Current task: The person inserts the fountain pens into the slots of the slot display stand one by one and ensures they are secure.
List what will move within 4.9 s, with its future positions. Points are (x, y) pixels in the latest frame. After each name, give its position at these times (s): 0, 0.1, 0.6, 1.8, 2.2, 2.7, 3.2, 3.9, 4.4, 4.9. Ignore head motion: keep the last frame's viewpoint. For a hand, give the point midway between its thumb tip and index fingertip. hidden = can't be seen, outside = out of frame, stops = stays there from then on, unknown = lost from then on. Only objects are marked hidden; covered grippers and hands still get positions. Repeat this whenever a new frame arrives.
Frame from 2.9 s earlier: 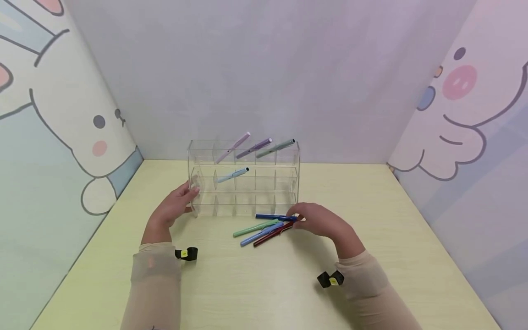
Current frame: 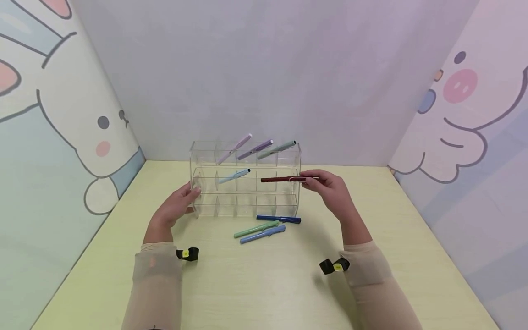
dark red fountain pen: (287, 179) (288, 175) (274, 171) (257, 174) stops
right hand: (305, 178) (303, 174) (287, 169) (267, 173) (264, 173) (272, 168) (299, 173) (307, 202) (298, 223) (298, 226)

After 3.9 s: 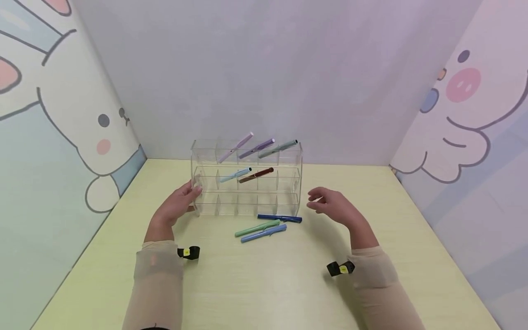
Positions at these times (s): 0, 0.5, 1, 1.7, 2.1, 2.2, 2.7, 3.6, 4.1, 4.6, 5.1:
dark blue fountain pen: (280, 217) (280, 217) (280, 218) (289, 215) (297, 208) (300, 207) (306, 187) (291, 172) (281, 174) stops
right hand: (309, 201) (299, 222) (299, 226) (307, 213) (312, 200) (314, 198) (327, 178) (310, 166) (295, 171) (289, 172) (290, 170)

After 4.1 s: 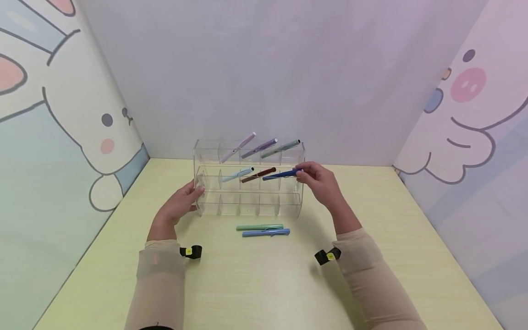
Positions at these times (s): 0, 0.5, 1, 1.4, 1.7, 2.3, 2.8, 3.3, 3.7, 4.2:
right hand: (298, 172) (292, 172) (292, 171) (303, 167) (319, 170) (314, 198) (293, 223) (283, 234) (285, 237) (287, 224)

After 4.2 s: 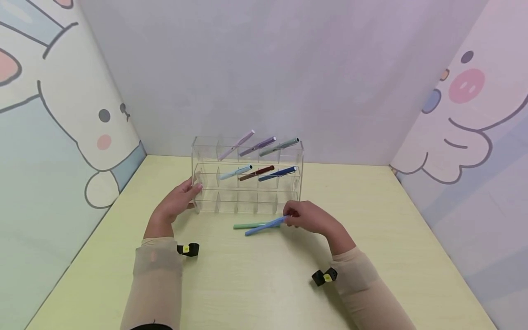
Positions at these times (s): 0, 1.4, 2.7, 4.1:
periwinkle blue fountain pen: (267, 225) (259, 193) (238, 199) (236, 199)
right hand: (284, 222) (274, 188) (248, 197) (269, 196)

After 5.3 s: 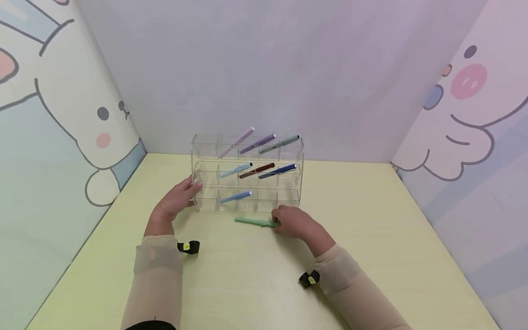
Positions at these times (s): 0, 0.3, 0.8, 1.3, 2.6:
light green fountain pen: (257, 222) (258, 221) (264, 208) (279, 189) (260, 197)
right hand: (275, 230) (277, 222) (276, 200) (294, 183) (270, 198)

